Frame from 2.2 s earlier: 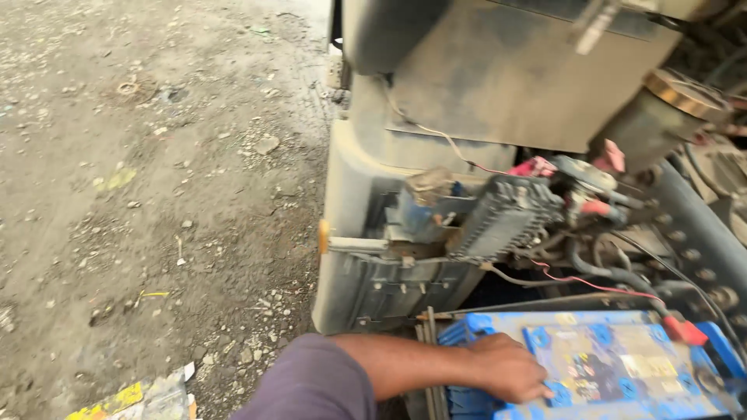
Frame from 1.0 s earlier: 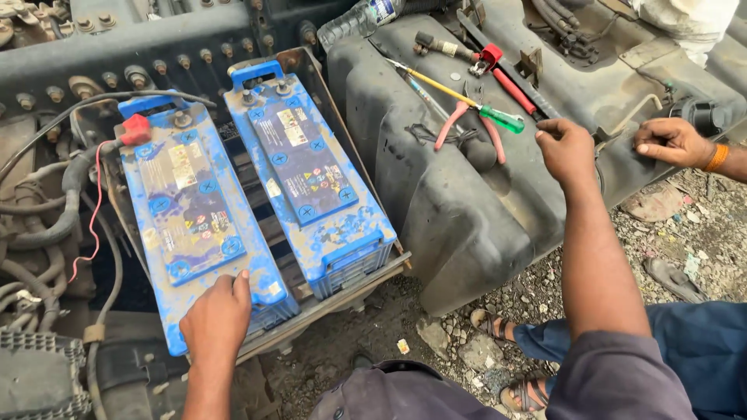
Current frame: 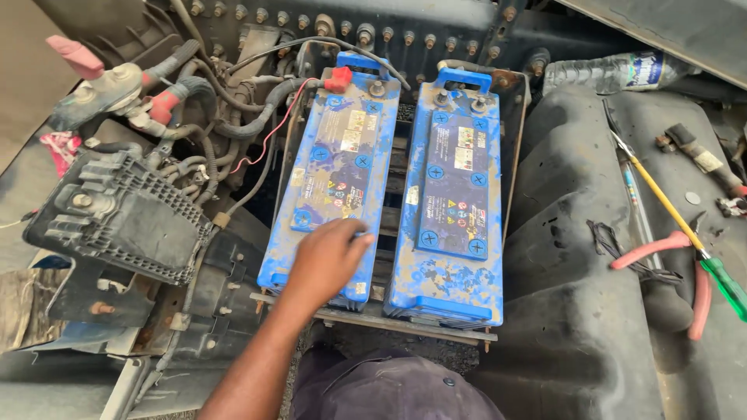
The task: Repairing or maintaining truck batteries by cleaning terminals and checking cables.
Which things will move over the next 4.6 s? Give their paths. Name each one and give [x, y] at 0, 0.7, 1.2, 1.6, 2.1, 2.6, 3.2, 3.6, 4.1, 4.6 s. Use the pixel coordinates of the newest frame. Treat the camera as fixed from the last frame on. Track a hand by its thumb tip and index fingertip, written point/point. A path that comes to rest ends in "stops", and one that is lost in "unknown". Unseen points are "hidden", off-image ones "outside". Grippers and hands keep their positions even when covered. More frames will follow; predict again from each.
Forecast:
silver open-ended wrench: hidden [315, 211] [307, 210] [314, 211] [285, 240] [272, 229] [266, 219] [258, 232] [267, 225] [328, 228]
pink-handled pliers: [683, 254] [683, 254] [683, 254] [683, 254] [683, 254] [683, 254] [683, 254] [658, 260] [693, 244] [466, 231]
yellow screwdriver with green handle: [683, 225] [683, 225] [683, 225] [683, 225] [683, 225] [683, 225] [744, 232] [709, 212] stops
left hand: [368, 238]/[358, 231] [304, 226]/[301, 225] [296, 226]/[295, 228] [304, 229]/[301, 227] [279, 254]/[280, 249] [269, 242]/[269, 247] [262, 236]/[262, 245] [253, 251]/[258, 254] [260, 244]/[265, 244] [330, 246]/[330, 255]
right hand: [711, 305]/[713, 296] [351, 112]/[356, 107] [338, 78]/[341, 82] [338, 76]/[346, 76] [444, 139]/[448, 117] [723, 288]/outside [731, 300]/outside [688, 270]/[708, 278] [705, 281]/[707, 289] [484, 253]/[477, 253]

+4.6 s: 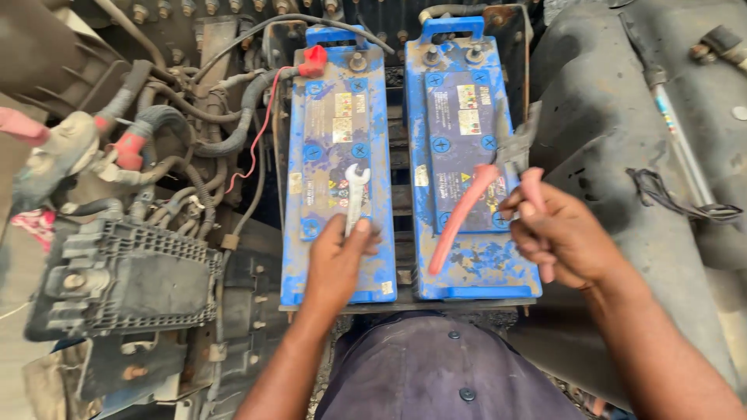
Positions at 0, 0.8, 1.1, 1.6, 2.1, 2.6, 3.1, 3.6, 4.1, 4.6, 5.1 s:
silver open-ended wrench: [355, 203] [383, 213] [331, 199] [311, 228] [300, 229] [299, 223] [293, 25] [302, 14] [310, 5] outside [310, 2]
pink-handled pliers: [504, 184] [444, 219] [408, 151] [366, 29] [360, 52] [328, 73] [326, 88] [328, 86] [323, 81] [329, 82] [331, 83]
left hand: [361, 222]/[362, 230] [401, 231]/[415, 236] [341, 218]/[333, 219] [303, 241]/[299, 237] [297, 243]/[295, 240] [289, 233]/[288, 226] [290, 19]/[285, 20] outside [298, 27]/[296, 27] outside outside
right hand: [528, 206]/[519, 207] [436, 269]/[440, 257] [400, 192]/[395, 187] [370, 48]/[369, 32] [362, 67]/[362, 60] [338, 103]/[340, 83] [333, 104]/[338, 91] [339, 117]/[344, 89] [339, 111]/[342, 87] [349, 116]/[347, 89] [351, 114]/[351, 90]

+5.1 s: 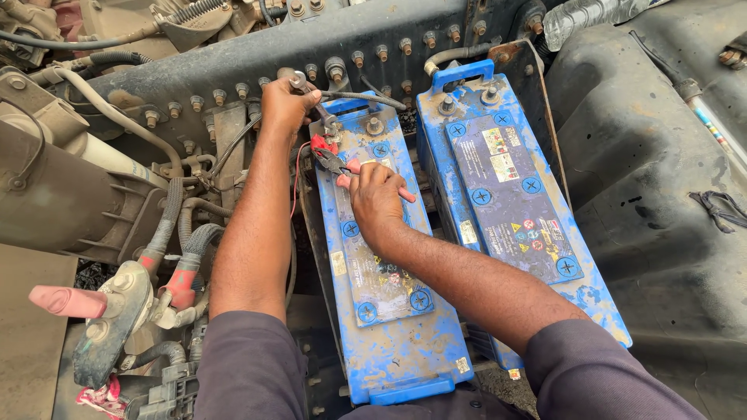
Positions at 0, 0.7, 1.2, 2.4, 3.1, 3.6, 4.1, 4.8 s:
silver open-ended wrench: [316, 103] [322, 104] hidden hidden hidden [320, 115] [317, 115] [327, 133]
pink-handled pliers: [354, 174] [354, 173] [353, 171] [371, 185] [365, 173] [351, 172] [354, 172] [370, 179]
left hand: [317, 92]/[312, 87] [328, 98]/[320, 93] [326, 104]/[322, 101] [326, 128]/[325, 138] [332, 136]/[322, 129] [313, 101]/[303, 93] [306, 94]/[303, 84] [340, 134]/[331, 141]
right hand: [383, 202]/[378, 178] [378, 203]/[374, 177] [376, 199]/[374, 175] [362, 198]/[374, 176] [370, 192]/[372, 162] [373, 200]/[371, 177] [373, 196]/[376, 175] [371, 194]/[377, 164]

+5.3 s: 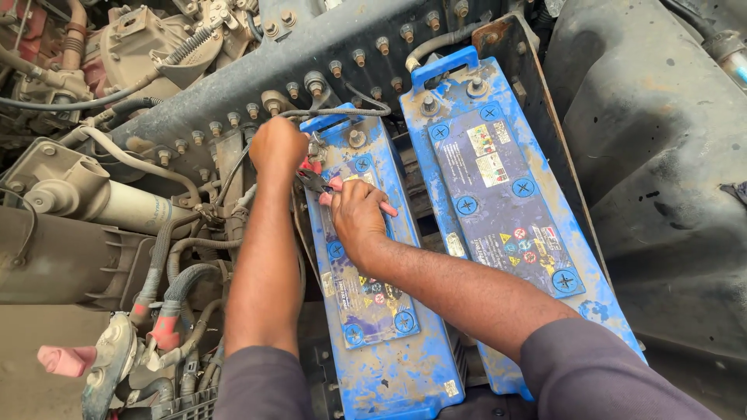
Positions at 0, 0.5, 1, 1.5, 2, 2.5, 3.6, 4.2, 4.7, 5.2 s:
silver open-ended wrench: [303, 142] [304, 131] [301, 135] [310, 147] [301, 141] hidden outside outside stops
pink-handled pliers: [335, 190] [333, 191] [331, 193] [350, 193] [326, 192] [336, 190] outside outside outside outside
left hand: [299, 128]/[291, 131] [301, 123]/[289, 110] [294, 121]/[285, 108] [316, 160]/[315, 162] [286, 130]/[283, 128] [305, 151]/[304, 151] outside outside [423, 222]/[400, 209] [331, 195]/[312, 188]
right hand: [363, 224]/[358, 195] [359, 227]/[357, 196] [364, 232]/[356, 196] [353, 214]/[361, 195] [354, 217]/[351, 191] [349, 216]/[345, 189] outside outside outside outside

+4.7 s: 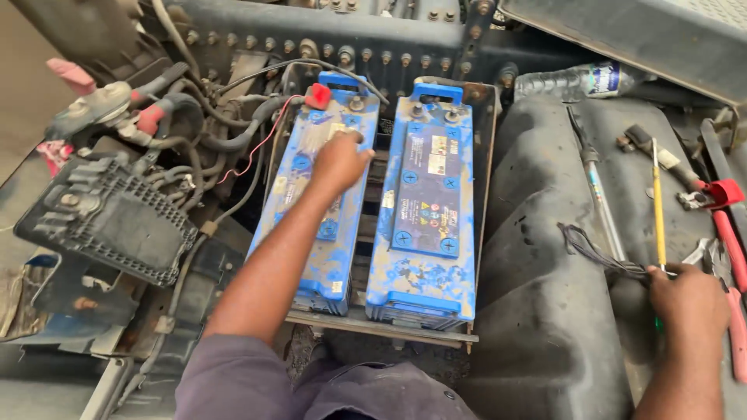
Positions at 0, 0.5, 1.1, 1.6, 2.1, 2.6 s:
yellow screwdriver with green handle: [661, 239] [631, 225] [319, 136] [298, 143] [316, 138] [330, 142]
left hand: [376, 154]/[365, 140] [320, 117]/[310, 104] [314, 114]/[316, 104] [311, 109]/[310, 103] [319, 79]/[312, 100] [317, 81]/[314, 103]
right hand: [651, 263]/[672, 267] [643, 262]/[644, 267] [337, 149]/[348, 150] [320, 163]/[328, 157] [327, 169]/[337, 178] [339, 172]/[345, 174]

